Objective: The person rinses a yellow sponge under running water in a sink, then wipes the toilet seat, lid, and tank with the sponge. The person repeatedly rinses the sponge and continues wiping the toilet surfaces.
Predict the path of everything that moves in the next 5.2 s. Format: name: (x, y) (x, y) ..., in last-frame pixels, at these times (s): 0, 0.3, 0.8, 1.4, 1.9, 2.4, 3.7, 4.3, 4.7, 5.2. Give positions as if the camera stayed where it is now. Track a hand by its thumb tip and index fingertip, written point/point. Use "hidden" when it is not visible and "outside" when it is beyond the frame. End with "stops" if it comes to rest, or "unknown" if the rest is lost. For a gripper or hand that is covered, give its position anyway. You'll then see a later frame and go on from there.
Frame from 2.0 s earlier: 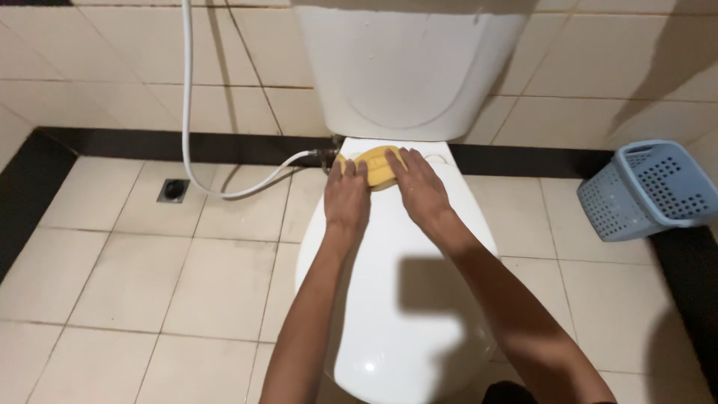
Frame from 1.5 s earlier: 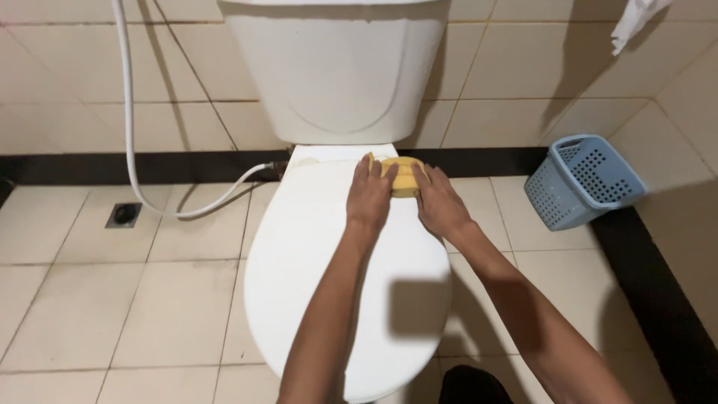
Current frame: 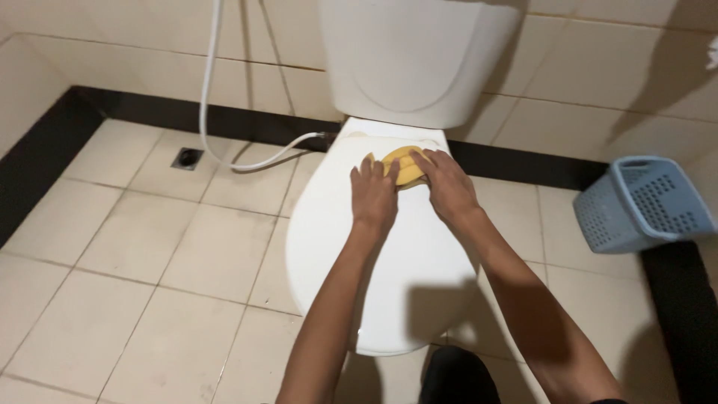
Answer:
yellow sponge: (404, 165) (464, 170) (397, 130) (329, 160) (426, 177) (468, 172) (425, 187) (446, 199) (326, 195) (327, 212)
left hand: (394, 188)/(393, 160) (439, 186)/(454, 157) (376, 144)/(387, 122) (318, 181)/(317, 159) (406, 196)/(413, 166) (445, 179)/(461, 157) (408, 206)/(411, 182) (421, 205)/(437, 188) (309, 212)/(317, 189) (320, 234)/(318, 207)
right hand: (425, 174)/(414, 153) (477, 189)/(478, 161) (417, 142)/(412, 118) (347, 166)/(335, 145) (444, 193)/(435, 167) (480, 192)/(487, 166) (445, 201)/(435, 176) (450, 224)/(466, 195) (339, 213)/(340, 180) (344, 224)/(330, 193)

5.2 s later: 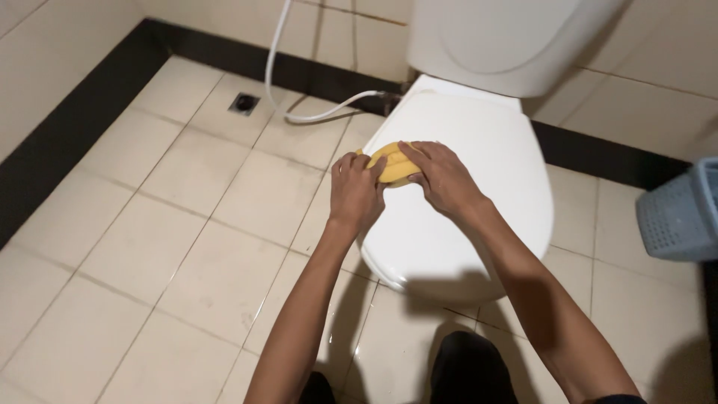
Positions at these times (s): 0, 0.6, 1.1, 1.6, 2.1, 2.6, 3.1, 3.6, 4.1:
yellow sponge: (393, 163) (552, 186) (439, 162) (440, 183) (540, 197) (424, 178) (493, 208) (489, 216) (398, 197)
left hand: (381, 185)/(383, 158) (514, 196)/(545, 169) (412, 179)/(428, 150) (415, 198)/(428, 170) (505, 206)/(530, 177) (400, 204)/(409, 164) (473, 244)/(481, 199) (448, 239)/(473, 199) (373, 221)/(385, 179)
right hand: (410, 177)/(400, 143) (557, 209)/(575, 174) (455, 182)/(459, 144) (460, 205)/(457, 169) (550, 226)/(567, 193) (445, 201)/(442, 165) (521, 227)/(512, 194) (500, 250)/(506, 210) (413, 229)/(412, 191)

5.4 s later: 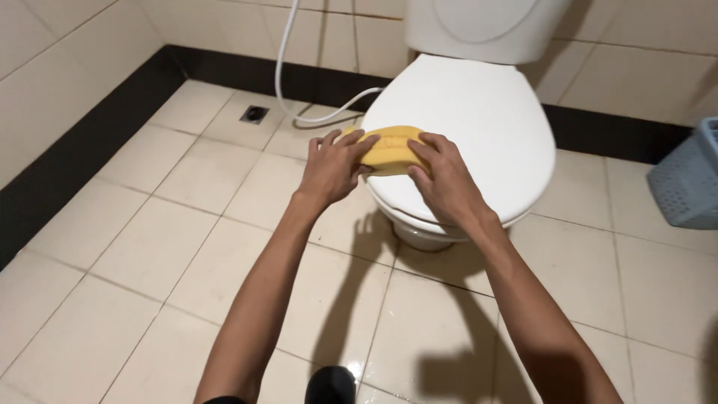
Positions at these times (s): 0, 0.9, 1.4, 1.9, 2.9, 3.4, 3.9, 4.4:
yellow sponge: (389, 150) (536, 170) (415, 145) (416, 161) (414, 140) (431, 157) (518, 129) (455, 85)
left hand: (365, 171)/(374, 137) (503, 183)/(520, 150) (389, 164)/(398, 133) (386, 176)/(401, 148) (394, 161)/(399, 134) (405, 170)/(416, 150) (491, 143)/(504, 116) (436, 102)/(443, 78)
right hand: (410, 171)/(412, 144) (561, 193)/(564, 164) (437, 168)/(436, 139) (426, 190)/(436, 165) (439, 155)/(431, 125) (449, 182)/(445, 149) (537, 147)/(538, 115) (477, 96)/(472, 72)

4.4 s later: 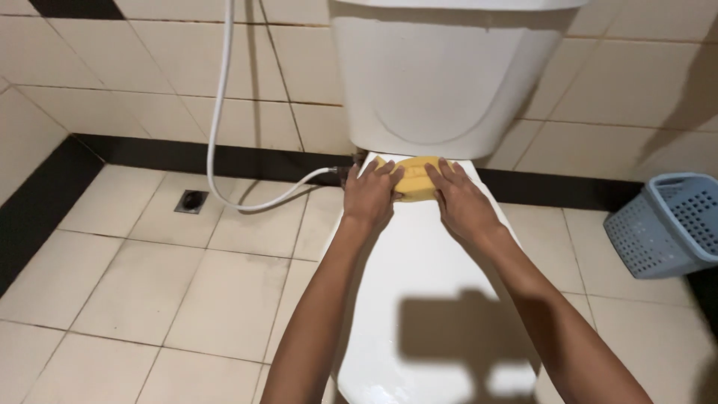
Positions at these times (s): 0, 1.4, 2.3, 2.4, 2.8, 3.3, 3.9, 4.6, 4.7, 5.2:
yellow sponge: (414, 178) (432, 203) (438, 248) (478, 254) (497, 266) (371, 272) (381, 285) (548, 298) (538, 293) (378, 285)
left hand: (395, 196)/(399, 169) (410, 221)/(416, 197) (414, 264)/(420, 240) (456, 273)/(461, 246) (475, 284)/(487, 257) (360, 298)/(359, 270) (371, 312)/(369, 280) (523, 313)/(538, 284) (514, 310)/(528, 281) (366, 312)/(364, 277)
right hand: (439, 191)/(429, 165) (460, 221)/(445, 189) (462, 264)/(451, 238) (499, 272)/(492, 245) (503, 291)/(518, 248) (387, 290)/(381, 251) (398, 303)/(388, 267) (560, 326)/(567, 286) (551, 318)/(555, 278) (399, 302)/(387, 265)

